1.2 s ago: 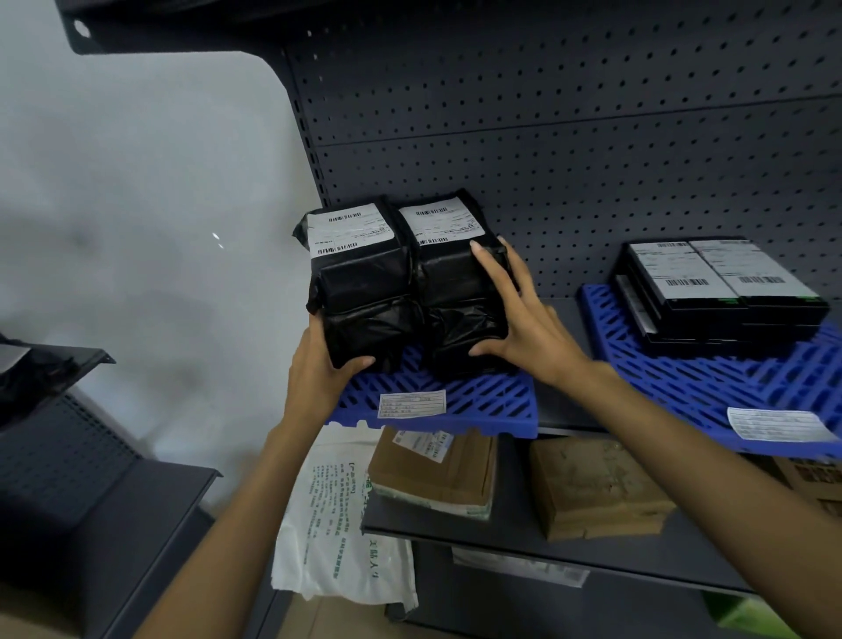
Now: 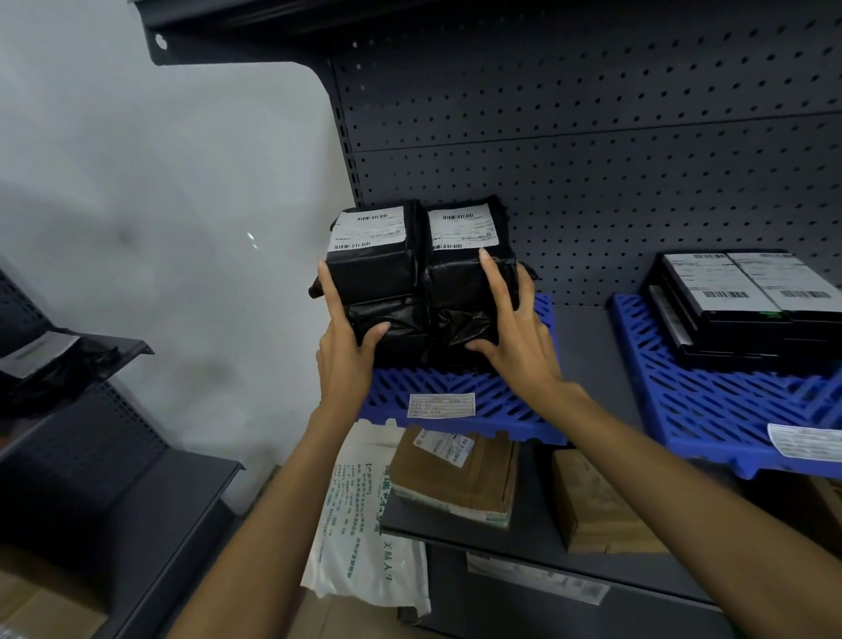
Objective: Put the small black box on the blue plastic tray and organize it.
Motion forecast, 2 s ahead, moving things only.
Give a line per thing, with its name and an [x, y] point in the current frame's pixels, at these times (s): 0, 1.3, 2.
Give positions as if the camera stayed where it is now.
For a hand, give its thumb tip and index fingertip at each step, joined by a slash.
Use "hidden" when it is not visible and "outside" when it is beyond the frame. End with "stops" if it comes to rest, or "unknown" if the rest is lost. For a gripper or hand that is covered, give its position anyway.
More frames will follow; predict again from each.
stack of black wrapped boxes with white labels: [421, 283] [446, 280] [454, 284]
left hand: [390, 315]/[316, 269] [411, 311]/[397, 228] [413, 302]/[410, 232]
right hand: [472, 347]/[485, 257] [498, 330]/[495, 247] [508, 344]/[506, 257]

